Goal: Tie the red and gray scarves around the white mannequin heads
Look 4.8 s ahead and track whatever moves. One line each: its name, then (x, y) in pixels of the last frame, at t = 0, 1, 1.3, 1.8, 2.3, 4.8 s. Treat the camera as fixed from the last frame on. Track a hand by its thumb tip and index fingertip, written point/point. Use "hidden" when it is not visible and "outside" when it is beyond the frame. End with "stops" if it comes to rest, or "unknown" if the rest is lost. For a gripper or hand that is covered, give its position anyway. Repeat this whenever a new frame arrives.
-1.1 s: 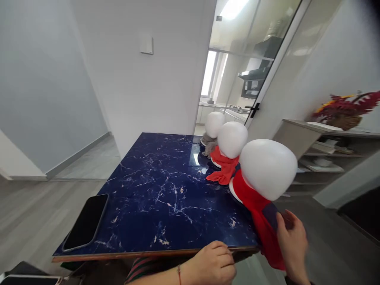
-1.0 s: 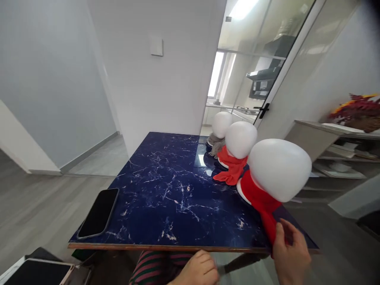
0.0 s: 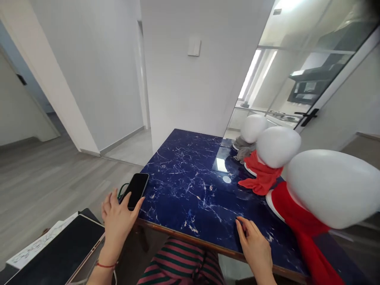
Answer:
left hand: (141, 198)/(131, 191) (125, 213)/(129, 206) (125, 206)/(127, 198) (205, 215)/(214, 216) (233, 195)/(235, 198) (279, 218)/(283, 195)
right hand: (238, 224)/(238, 219) (235, 221)/(237, 218) (235, 222)/(237, 218) (242, 220)/(239, 218) (358, 224)/(354, 225) unknown

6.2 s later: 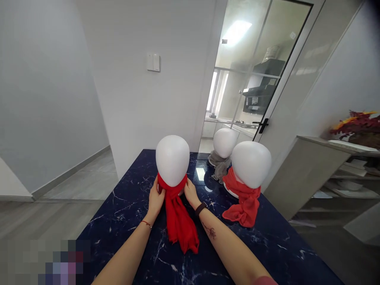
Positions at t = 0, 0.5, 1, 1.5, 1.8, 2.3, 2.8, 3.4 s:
deep red scarf: (177, 212) (179, 219) (172, 201) (163, 197) (166, 198) (166, 202) (174, 200) (175, 186)
left hand: (163, 188)/(160, 176) (169, 197)/(169, 193) (157, 194)/(160, 194) (142, 195)/(142, 192) (151, 193)/(150, 186) (153, 192)/(154, 192) (167, 195)/(169, 193) (156, 192)/(148, 182)
right hand: (185, 180)/(181, 178) (176, 198)/(169, 194) (178, 190)/(177, 193) (187, 184)/(188, 187) (193, 185)/(193, 183) (170, 204)/(174, 202) (190, 182)/(191, 193) (202, 182)/(206, 174)

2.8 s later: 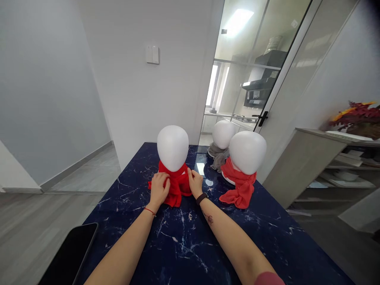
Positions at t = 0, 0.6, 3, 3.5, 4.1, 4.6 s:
deep red scarf: (174, 184) (175, 173) (194, 166) (141, 156) (188, 185) (187, 177)
left hand: (167, 180)/(170, 178) (157, 178)/(149, 170) (169, 181)/(160, 171) (168, 180)/(161, 174) (166, 181)/(162, 170) (167, 178)/(161, 170)
right hand: (189, 169)/(190, 179) (200, 169)/(204, 162) (197, 152)/(198, 153) (160, 124)/(158, 126) (199, 174)/(199, 169) (196, 176)/(194, 172)

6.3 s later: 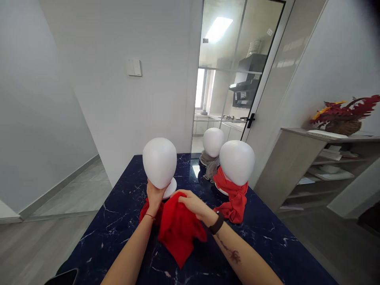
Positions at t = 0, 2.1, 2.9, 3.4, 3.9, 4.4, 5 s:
white mannequin head: (160, 165) (135, 152) stops
deep red scarf: (177, 225) (154, 171) stops
white mannequin head: (236, 164) (236, 164) (238, 165) (217, 170) (174, 170) stops
coral red scarf: (234, 199) (234, 199) (236, 200) (216, 213) (183, 210) (182, 212) (181, 214)
left hand: (168, 182)/(154, 174) (143, 170)/(123, 168) (222, 204)/(223, 191) (198, 197)/(192, 182) (167, 195)/(162, 183) (173, 203)/(173, 200) (168, 207)/(171, 205)
right hand: (177, 198)/(173, 198) (219, 216)/(215, 216) (248, 186)/(243, 182) (221, 197)/(218, 188) (184, 194)/(183, 187) (183, 197)/(181, 193) (184, 197)/(181, 194)

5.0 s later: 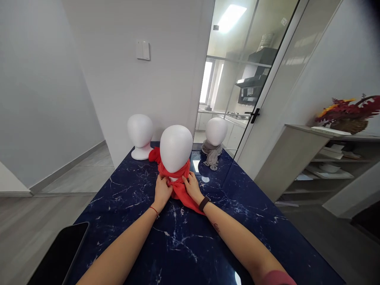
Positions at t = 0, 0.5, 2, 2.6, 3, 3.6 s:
left hand: (169, 184)/(171, 182) (171, 183)/(172, 181) (145, 176)/(147, 171) (177, 187)/(177, 186) (166, 177)/(165, 180) (163, 176)/(160, 169)
right hand: (184, 176)/(181, 173) (185, 176)/(184, 176) (195, 173)/(192, 176) (198, 171)/(197, 171) (202, 170)/(207, 168) (187, 177)/(187, 172)

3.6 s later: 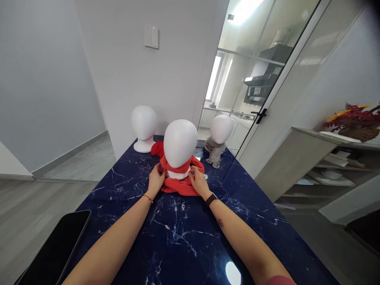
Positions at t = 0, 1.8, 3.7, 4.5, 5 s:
white mannequin head: (180, 146) (180, 146) hidden (250, 111) (268, 108)
coral red scarf: (178, 184) (185, 180) (176, 181) (180, 181) (188, 198)
left hand: (165, 171)/(162, 163) (180, 181)/(183, 176) (164, 170)/(165, 167) (152, 170)/(155, 162) (195, 205)/(193, 181)
right hand: (189, 173)/(189, 168) (180, 174)/(186, 165) unknown

